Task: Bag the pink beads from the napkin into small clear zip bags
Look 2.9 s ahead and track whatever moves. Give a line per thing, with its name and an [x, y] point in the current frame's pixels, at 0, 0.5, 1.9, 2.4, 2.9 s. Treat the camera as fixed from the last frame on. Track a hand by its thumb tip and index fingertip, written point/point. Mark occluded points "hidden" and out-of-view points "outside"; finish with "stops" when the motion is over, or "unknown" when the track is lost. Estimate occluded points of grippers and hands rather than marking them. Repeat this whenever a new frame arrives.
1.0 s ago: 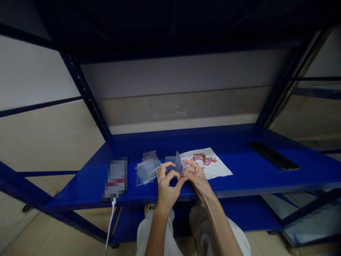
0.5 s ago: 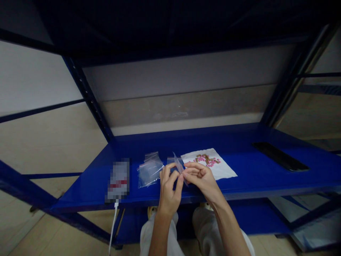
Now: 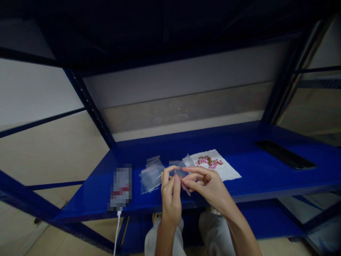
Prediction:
small clear zip bag: [184, 172] [184, 166] [191, 164] [194, 168] [192, 169]
left hand: [175, 178]/[184, 187] [182, 178]/[187, 180] [189, 169]/[191, 151] [198, 177]/[195, 159] [195, 177]/[191, 163]
right hand: [184, 182]/[181, 170] [188, 177]/[187, 167] [199, 159]/[191, 155] [212, 172]/[212, 170] [205, 169]/[204, 168]

